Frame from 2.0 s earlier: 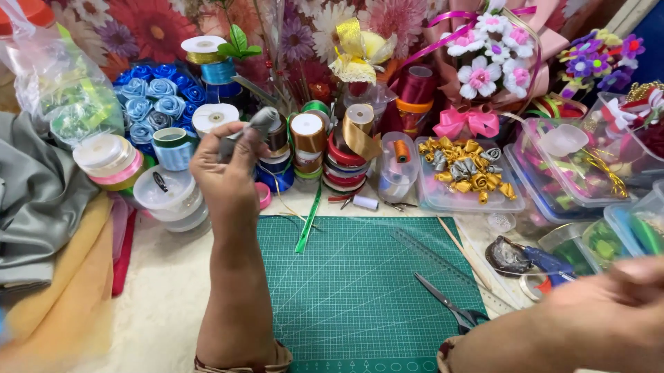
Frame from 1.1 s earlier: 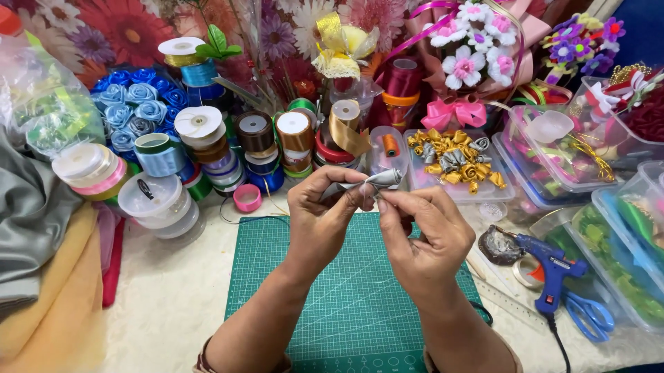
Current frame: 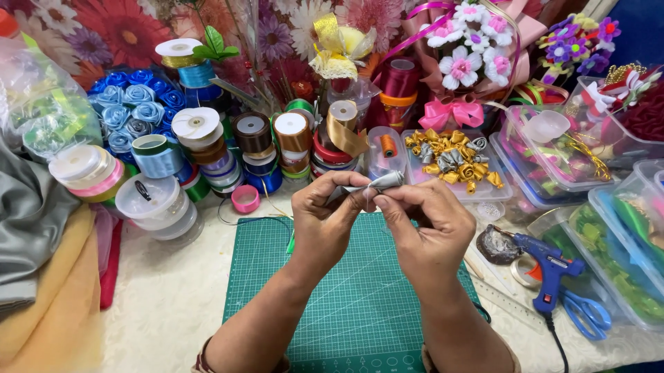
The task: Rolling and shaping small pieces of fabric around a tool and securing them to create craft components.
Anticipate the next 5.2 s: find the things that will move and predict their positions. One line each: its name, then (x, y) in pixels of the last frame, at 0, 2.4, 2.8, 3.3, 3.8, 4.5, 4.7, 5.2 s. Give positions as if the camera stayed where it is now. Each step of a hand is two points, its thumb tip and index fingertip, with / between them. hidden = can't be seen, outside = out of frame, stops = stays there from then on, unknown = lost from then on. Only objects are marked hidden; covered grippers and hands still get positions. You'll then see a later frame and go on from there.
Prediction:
gray satin fabric rosebud: (382, 182) (240, 119) (370, 171) (379, 175) (378, 174) (381, 181) stops
left hand: (375, 189)/(369, 183) (233, 127)/(230, 126) (362, 173)/(356, 168) (373, 180)/(367, 175) (370, 181)/(363, 174) (375, 187)/(368, 182) stops

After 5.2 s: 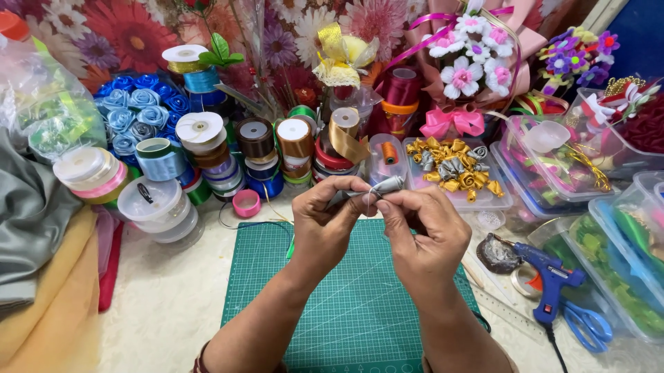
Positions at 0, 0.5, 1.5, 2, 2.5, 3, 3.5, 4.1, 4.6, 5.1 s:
gray satin fabric rosebud: (383, 188) (383, 189) (381, 216) (272, 134) (236, 126) (352, 163) (363, 168) (373, 187) (386, 209) (382, 181)
sewing needle with white thread: (375, 196) (374, 199) (390, 212) (442, 219) (400, 209) (345, 196) (362, 183) (373, 215) (373, 249) (371, 241)
left hand: (376, 194)/(372, 190) (377, 195)/(372, 191) (382, 208)/(388, 210) (268, 141)/(265, 139) (229, 130)/(228, 133) (340, 168)/(335, 165) (353, 171)/(348, 165) (363, 186)/(363, 182) (375, 206)/(375, 199) (371, 187)/(374, 179)
right hand: (383, 195)/(386, 197) (380, 200)/(385, 200) (403, 203)/(402, 204) (649, 337)/(645, 337) unknown

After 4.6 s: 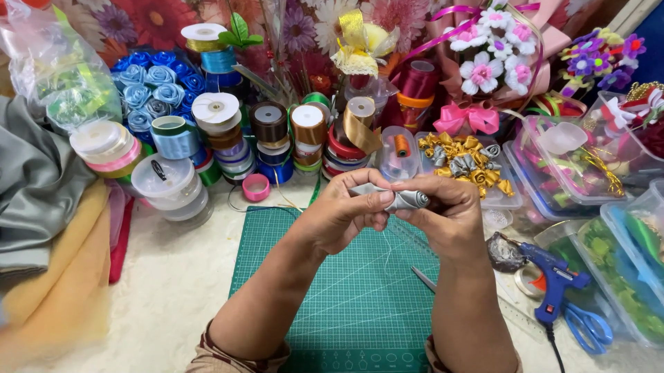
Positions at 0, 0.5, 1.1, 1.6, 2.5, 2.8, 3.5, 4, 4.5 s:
gray satin fabric rosebud: (403, 199) (400, 171) (397, 174) (398, 172) (393, 167) (385, 160) (383, 160) (403, 218) (387, 165)
sewing needle with white thread: (388, 238) (387, 230) (388, 229) (391, 230) (393, 223) (392, 189) (387, 192) (406, 200) (383, 171)
left hand: (392, 196)/(391, 190) (387, 177)/(391, 169) (389, 177)/(385, 166) (388, 176)/(387, 169) (388, 176)/(384, 168) (378, 170)/(375, 166) (376, 170)/(373, 166) (392, 217)/(392, 206) (378, 172)/(379, 164)
right hand: (387, 213)/(395, 185) (400, 181)/(422, 149) (400, 181)/(411, 159) (402, 179)/(414, 155) (401, 178)/(423, 150) (396, 180)/(394, 180) (396, 189)/(390, 190) (410, 187)/(406, 187) (386, 179)/(384, 180)

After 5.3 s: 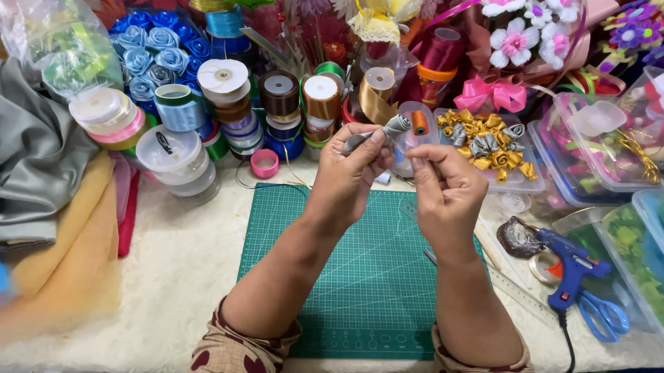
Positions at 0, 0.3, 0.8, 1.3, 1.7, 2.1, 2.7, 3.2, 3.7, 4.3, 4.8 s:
gray satin fabric rosebud: (392, 128) (395, 137) (415, 171) (420, 175) (412, 157) (404, 135) (415, 185) (402, 141) (408, 143) (395, 145) (421, 147)
sewing needle with white thread: (399, 148) (402, 152) (409, 154) (416, 156) (422, 158) (405, 150) (411, 175) (396, 154) (405, 156) (391, 153) (416, 164)
left hand: (381, 133)/(382, 131) (384, 137)/(385, 137) (408, 175)/(409, 164) (421, 178)/(424, 179) (412, 163)/(409, 161) (397, 141)/(393, 142) (407, 186)/(401, 181) (394, 151)/(392, 148) (402, 156)/(391, 160) (388, 155)/(387, 151) (410, 154)/(406, 152)
right hand: (415, 156)/(404, 156) (416, 145)/(408, 147) (427, 157)/(423, 158) (439, 145)/(436, 148) (427, 155)/(424, 159) (415, 156)/(408, 153) (425, 157)/(419, 157) (403, 163)/(399, 162) (415, 160)/(408, 158) (398, 157)/(394, 159) (425, 161)/(425, 161)

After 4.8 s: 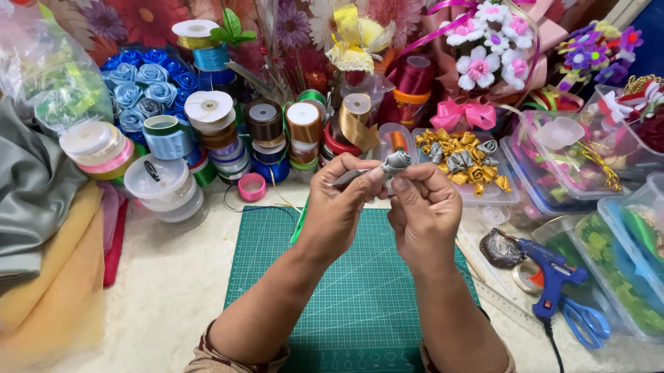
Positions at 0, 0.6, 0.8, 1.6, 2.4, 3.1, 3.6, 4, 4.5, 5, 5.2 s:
gray satin fabric rosebud: (392, 165) (394, 175) (395, 185) (381, 179) (388, 162) (388, 163) (380, 152) (281, 121) (222, 111) (216, 110) (278, 119)
sewing needle with white thread: (389, 180) hidden hidden hidden hidden hidden (381, 171) (367, 160) (371, 160) (394, 151) (437, 159)
left hand: (382, 172)/(379, 170) (382, 175)/(384, 173) (388, 185)/(390, 183) (389, 205)/(384, 172) (386, 170)/(384, 163) (379, 165)/(380, 163) (369, 158)/(369, 158) (274, 126)/(277, 135) (214, 116)/(220, 110) (212, 117)/(215, 110) (270, 124)/(273, 121)
right hand: (397, 177)/(398, 178) (399, 181)/(391, 171) (398, 189)/(391, 176) (381, 189)/(386, 180) (396, 171)/(395, 167) (396, 179)/(385, 178) (388, 173)/(379, 172) (440, 186)/(437, 190) (508, 197)/(508, 203) (572, 182)/(572, 188) (595, 183)/(594, 188)

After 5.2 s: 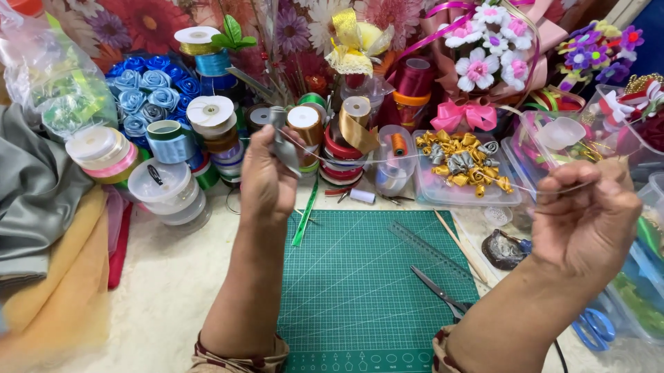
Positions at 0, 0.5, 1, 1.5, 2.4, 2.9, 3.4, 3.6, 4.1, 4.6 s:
gray satin fabric rosebud: (278, 124) (377, 165) (385, 168) (387, 169) (387, 168) (386, 171) (399, 174) (404, 176) (375, 160) (354, 149)
sewing needle with white thread: (436, 163) (388, 183) (388, 180) (390, 181) (388, 181) (393, 184) (404, 184) (435, 198) (513, 236) (486, 255)
left hand: (270, 129)/(273, 127) (368, 167)/(380, 167) (376, 170)/(381, 170) (378, 174)/(380, 174) (379, 173)/(381, 175) (378, 175)/(381, 177) (391, 180)/(388, 180) (397, 184)/(395, 182) (366, 162)/(365, 167) (346, 150)/(346, 151)
right hand: (595, 185)/(594, 190) (394, 182)/(394, 179) (393, 181)/(389, 176) (396, 185)/(391, 179) (388, 181)/(391, 179) (392, 194)/(400, 174) (402, 183)/(412, 164) (401, 178)/(402, 182) (636, 271)/(629, 261) outside

